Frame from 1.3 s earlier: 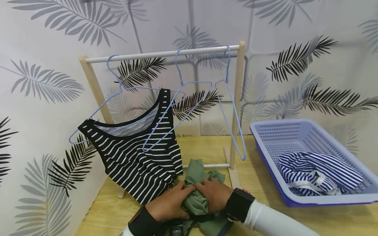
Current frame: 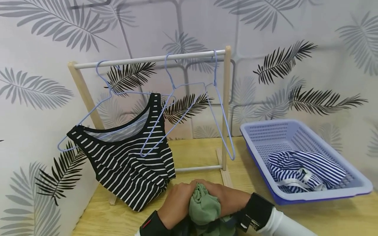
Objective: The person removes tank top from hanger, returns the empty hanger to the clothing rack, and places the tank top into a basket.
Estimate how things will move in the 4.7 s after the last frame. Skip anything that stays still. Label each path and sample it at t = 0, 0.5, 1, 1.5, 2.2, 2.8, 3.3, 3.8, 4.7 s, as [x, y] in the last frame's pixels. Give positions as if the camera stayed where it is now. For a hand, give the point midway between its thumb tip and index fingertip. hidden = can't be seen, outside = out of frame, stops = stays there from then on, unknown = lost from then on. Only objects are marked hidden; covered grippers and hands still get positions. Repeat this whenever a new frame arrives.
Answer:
green garment: [205, 208] [223, 196] [254, 178] [287, 153] [287, 129] [285, 153] [284, 161] [282, 157] [302, 161]
left hand: [197, 187] [216, 175] [242, 167] [271, 148] [279, 129] [281, 152] [278, 158] [273, 156] [225, 165]
right hand: [198, 193] [216, 180] [245, 165] [277, 142] [282, 122] [279, 150] [280, 158] unknown

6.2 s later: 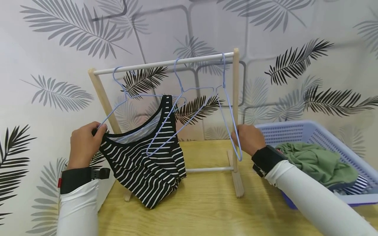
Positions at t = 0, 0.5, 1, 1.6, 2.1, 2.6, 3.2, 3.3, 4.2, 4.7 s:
black and white striped tank top: [146, 159] [142, 159] [138, 157] [127, 168] [115, 184] [116, 195] [135, 205] [137, 207] [163, 212] [168, 207]
light blue wire hanger: [130, 111] [126, 110] [122, 107] [113, 118] [102, 130] [110, 142] [134, 161] [136, 165] [141, 168] [134, 159]
left hand: [112, 125] [106, 121] [101, 117] [86, 131] [65, 147] [63, 154] [84, 168] [86, 170] [105, 168] [99, 164]
right hand: [233, 134] [233, 134] [233, 134] [233, 134] [232, 134] [235, 139] [247, 121] [233, 136] [246, 164] [265, 157]

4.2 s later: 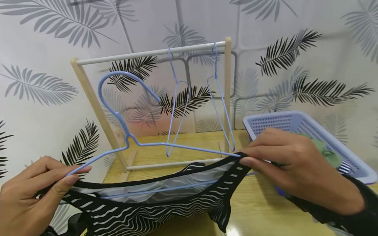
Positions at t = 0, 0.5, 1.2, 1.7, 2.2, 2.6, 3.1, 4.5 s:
black and white striped tank top: [155, 208] [162, 203] [167, 206] [161, 205] [159, 204] [159, 203] [159, 207] [162, 203]
light blue wire hanger: [131, 164] [123, 155] [133, 130] [144, 133] [151, 134] [152, 135] [164, 147] [225, 113]
left hand: [91, 166] [85, 162] [103, 152] [113, 152] [119, 153] [119, 154] [127, 162] [132, 163]
right hand: [238, 157] [257, 150] [238, 170] [214, 193] [202, 193] [197, 196] [219, 140] [281, 111]

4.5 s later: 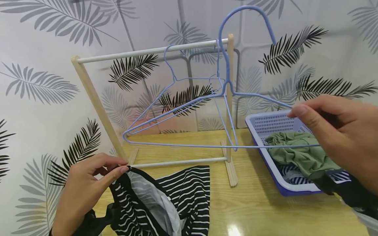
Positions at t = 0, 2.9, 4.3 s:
black and white striped tank top: [162, 203] [169, 207] [169, 207]
light blue wire hanger: [227, 113] [66, 100] [122, 104]
left hand: [133, 163] [7, 157] [96, 134]
right hand: [286, 111] [267, 118] [201, 181]

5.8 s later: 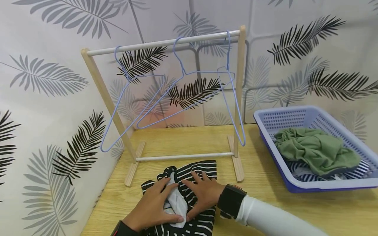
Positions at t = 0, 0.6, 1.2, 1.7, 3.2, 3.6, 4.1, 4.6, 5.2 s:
black and white striped tank top: [180, 199] [184, 197] [193, 203] [201, 195] [202, 200] [202, 201] [200, 201] [204, 201] [242, 183]
left hand: [182, 192] [185, 193] [194, 190] [202, 179] [202, 189] [203, 188] [202, 191] [206, 187] [241, 166]
right hand: [186, 191] [191, 195] [199, 193] [198, 178] [201, 189] [205, 190] [208, 189] [215, 192] [247, 172]

